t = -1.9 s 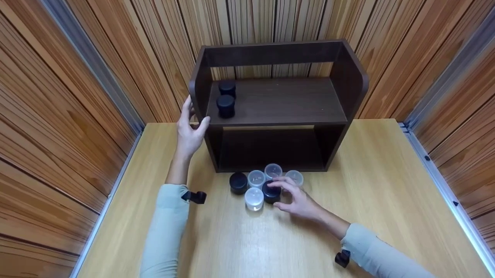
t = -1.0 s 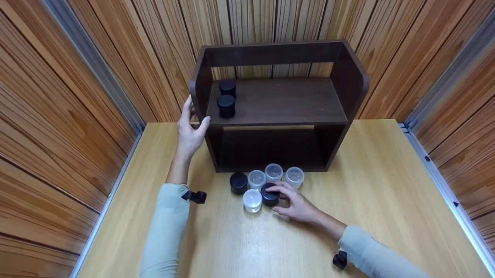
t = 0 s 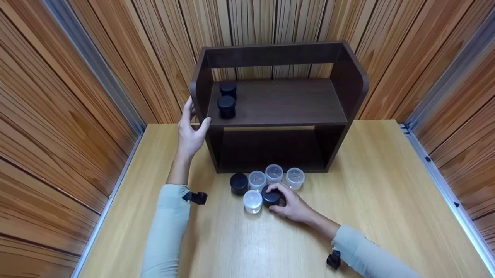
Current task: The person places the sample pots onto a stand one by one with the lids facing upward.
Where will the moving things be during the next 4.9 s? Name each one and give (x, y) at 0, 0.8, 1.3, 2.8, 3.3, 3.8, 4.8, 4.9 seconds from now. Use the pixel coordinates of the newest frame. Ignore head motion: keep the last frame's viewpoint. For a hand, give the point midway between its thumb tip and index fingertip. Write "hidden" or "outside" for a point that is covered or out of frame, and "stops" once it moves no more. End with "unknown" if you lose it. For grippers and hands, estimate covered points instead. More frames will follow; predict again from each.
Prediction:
black sample pot: (271, 195) (275, 196) (278, 195) (283, 165) (281, 145) (279, 114) (262, 81) (261, 80)
right hand: (272, 201) (275, 202) (280, 200) (286, 170) (284, 150) (282, 118) (263, 80) (262, 79)

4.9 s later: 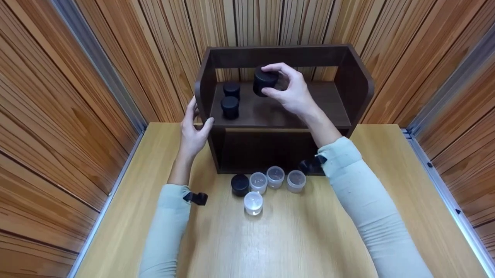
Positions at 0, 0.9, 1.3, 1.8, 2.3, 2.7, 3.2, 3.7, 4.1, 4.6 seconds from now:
black sample pot: (265, 82) (262, 83) (261, 90) stops
right hand: (266, 81) (263, 82) (262, 87) (260, 91) (261, 91) (261, 91) (265, 90) (268, 96) (270, 101) (273, 114)

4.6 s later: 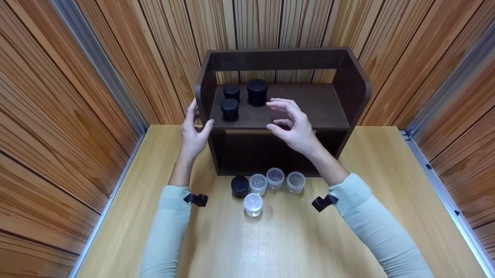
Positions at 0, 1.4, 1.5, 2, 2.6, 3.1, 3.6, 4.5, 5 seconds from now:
black sample pot: (240, 187) (240, 187) (240, 187) (240, 187) (240, 187) (240, 187) (236, 190) (232, 194) (232, 195)
right hand: (272, 116) (267, 157) (266, 161) (258, 176) (249, 188) (243, 187) (236, 192) (234, 195) (233, 195)

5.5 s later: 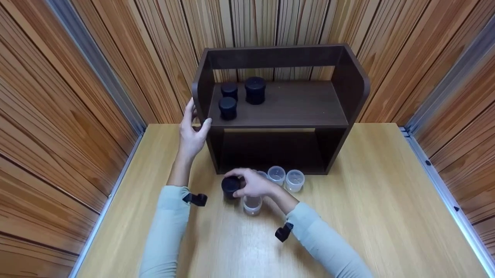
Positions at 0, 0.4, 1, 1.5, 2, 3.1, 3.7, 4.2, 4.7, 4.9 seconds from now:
black sample pot: (231, 187) (234, 178) (243, 167) (252, 160) (257, 150) (265, 114) (260, 103) (257, 107) stops
right hand: (232, 187) (235, 176) (246, 166) (254, 159) (261, 150) (269, 116) (263, 105) (259, 109) stops

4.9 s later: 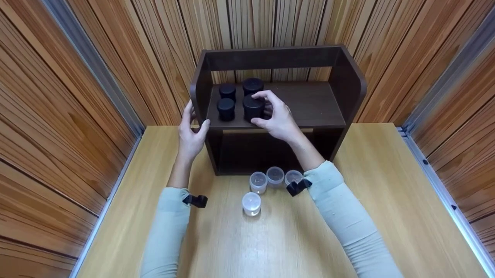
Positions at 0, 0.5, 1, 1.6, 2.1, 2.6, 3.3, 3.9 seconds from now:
right hand: (256, 110) (257, 109) (267, 110) (283, 120) (288, 139) (299, 155) (305, 174) (300, 183)

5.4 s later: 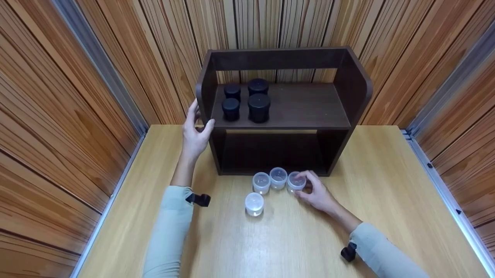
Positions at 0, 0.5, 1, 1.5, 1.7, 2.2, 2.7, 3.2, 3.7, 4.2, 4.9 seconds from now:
clear sample pot: (296, 182) (297, 179) (304, 169) (306, 163) (305, 158) (305, 139) (302, 116) (297, 97) (292, 91) (288, 91) (287, 91)
right hand: (298, 187) (300, 183) (307, 173) (310, 168) (309, 163) (309, 144) (307, 120) (301, 99) (296, 91) (291, 93) (290, 92)

